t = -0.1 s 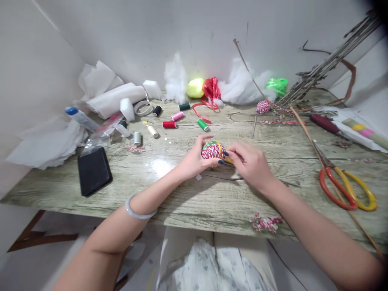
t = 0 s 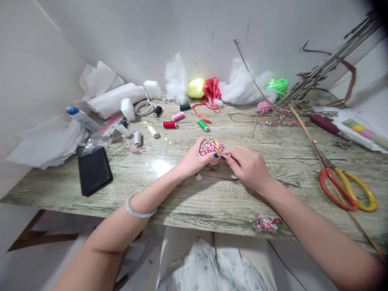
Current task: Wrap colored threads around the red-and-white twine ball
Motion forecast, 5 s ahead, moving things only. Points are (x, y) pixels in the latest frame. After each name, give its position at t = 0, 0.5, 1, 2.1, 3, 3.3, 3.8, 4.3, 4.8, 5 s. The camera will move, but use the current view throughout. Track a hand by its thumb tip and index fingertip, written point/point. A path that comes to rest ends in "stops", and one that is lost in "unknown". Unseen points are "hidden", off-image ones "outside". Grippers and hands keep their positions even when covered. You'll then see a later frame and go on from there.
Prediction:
large red-and-white twine ball: (212, 151) (193, 133) (185, 130) (206, 150) (210, 158) (213, 159) (218, 166) (215, 158) (206, 146) (205, 145)
yellow thread spool: (245, 136) (249, 135) (253, 135) (237, 145) (234, 149) stops
left hand: (220, 154)/(214, 141) (192, 128)/(194, 133) (181, 122)/(187, 129) (208, 147)/(214, 137) (214, 158)/(220, 144) (216, 171)/(221, 148) (219, 179)/(227, 155) (217, 171)/(221, 149) (210, 155)/(209, 138) (209, 155)/(209, 137)
right hand: (225, 157)/(222, 159) (228, 155)/(225, 157) (251, 137)/(246, 137) (237, 152)/(238, 143) (231, 155)/(236, 148) (237, 148)/(234, 141) (236, 149)/(236, 152) (242, 142)/(246, 142) (258, 136)/(258, 136) (271, 129)/(272, 128)

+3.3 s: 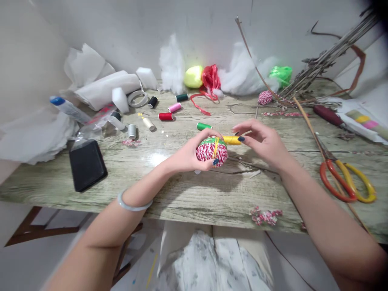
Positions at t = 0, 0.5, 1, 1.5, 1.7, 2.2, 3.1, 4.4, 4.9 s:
large red-and-white twine ball: (212, 153) (217, 159) (214, 152) (205, 139) (203, 138) (209, 146) (210, 148) (157, 110) (154, 108)
yellow thread spool: (232, 140) (232, 142) (232, 142) (232, 142) (232, 142) (232, 142) (232, 142) (244, 135) (245, 133)
left hand: (215, 165)/(220, 141) (218, 173)/(227, 148) (216, 165)/(220, 141) (209, 148)/(207, 130) (208, 148)/(207, 129) (212, 157)/(215, 136) (213, 160)/(216, 137) (155, 111)/(153, 94) unknown
right hand: (238, 140)/(234, 133) (236, 142)/(237, 145) (243, 135)/(247, 135) (259, 128)/(259, 128) (273, 120)/(275, 119) (242, 135)/(241, 140) (248, 122)/(247, 135) (252, 136)/(251, 135) (252, 134)/(252, 132)

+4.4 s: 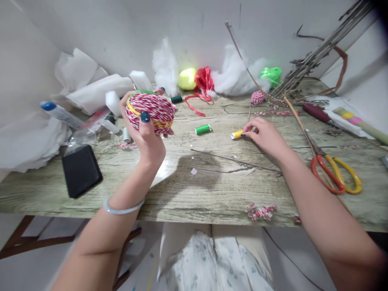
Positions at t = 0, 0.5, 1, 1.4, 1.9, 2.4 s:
large red-and-white twine ball: (150, 113) (148, 111) (145, 109) (143, 108) (123, 103) (120, 103)
yellow thread spool: (238, 134) (238, 132) (237, 133) (250, 153) stops
right hand: (246, 135)/(245, 134) (246, 133)/(245, 131) (243, 131)/(242, 131) (257, 121)/(253, 122) (273, 120)/(268, 120) (273, 121)/(266, 112)

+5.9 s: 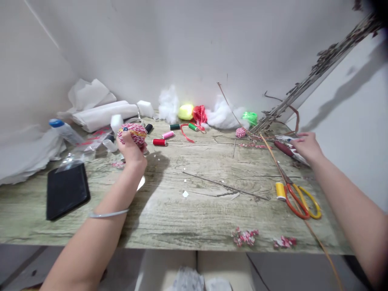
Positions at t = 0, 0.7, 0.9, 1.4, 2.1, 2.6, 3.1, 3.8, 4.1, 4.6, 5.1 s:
large red-and-white twine ball: (132, 136) (171, 145) (173, 147) (195, 167) (203, 187) (205, 193) (202, 189) (203, 190) stops
left hand: (125, 133)/(129, 134) (171, 143)/(168, 135) (176, 146)/(172, 137) (200, 175)/(202, 157) (203, 199)/(217, 179) (203, 206)/(221, 185) (203, 202)/(218, 183) (204, 203)/(218, 185) (204, 202)/(218, 184) (203, 203)/(218, 186) (202, 206)/(218, 189)
right hand: (285, 140)/(286, 137) (256, 160)/(253, 153) (259, 161)/(257, 157) (246, 162)/(243, 163) (230, 178)/(229, 180) (229, 179)/(228, 181) (232, 175)/(230, 171) (231, 175)/(229, 173) (227, 183)/(224, 179) (231, 178)/(225, 176) (246, 164)/(244, 162)

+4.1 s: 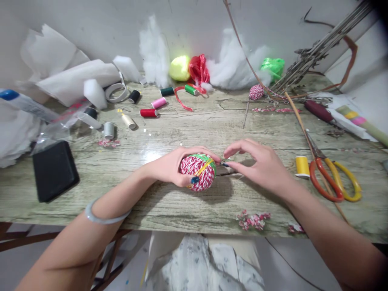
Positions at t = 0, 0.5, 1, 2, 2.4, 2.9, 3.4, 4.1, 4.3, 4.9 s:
large red-and-white twine ball: (197, 172) (197, 174) (197, 175) (205, 177) (200, 167) (192, 156) (150, 115) (135, 107) (132, 114) (154, 153)
left hand: (198, 189)/(219, 165) (197, 190)/(219, 167) (196, 193)/(219, 170) (207, 194)/(230, 163) (200, 181)/(221, 151) (188, 159)/(210, 141) (141, 111)/(152, 104) (123, 97)/(140, 93) (118, 106)/(144, 99) (131, 153)/(182, 132)
right hand: (231, 161)/(228, 156) (238, 155)/(229, 152) (260, 135)/(258, 133) (230, 155)/(233, 151) (237, 149)/(236, 142) (246, 145)/(243, 149) (264, 136)/(259, 140) (321, 124)/(319, 129) (323, 125)/(321, 132) (195, 136)/(190, 137)

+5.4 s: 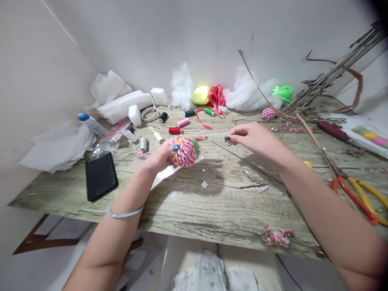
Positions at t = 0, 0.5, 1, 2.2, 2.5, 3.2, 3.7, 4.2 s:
large red-and-white twine ball: (184, 151) (202, 167) (173, 163) (200, 165) (194, 163) (162, 137) (144, 127) hidden
left hand: (175, 149)/(198, 139) (203, 175)/(220, 153) (149, 159)/(193, 152) (196, 174)/(218, 150) (180, 163)/(212, 147) (136, 134)/(176, 115) (119, 130)/(154, 113) unknown
right hand: (228, 139)/(227, 144) (220, 143)/(220, 146) (240, 141)/(238, 145) (225, 141)/(225, 147) (225, 145)/(226, 146) (231, 147)/(231, 150) (236, 150)/(236, 154) (251, 150)/(246, 152)

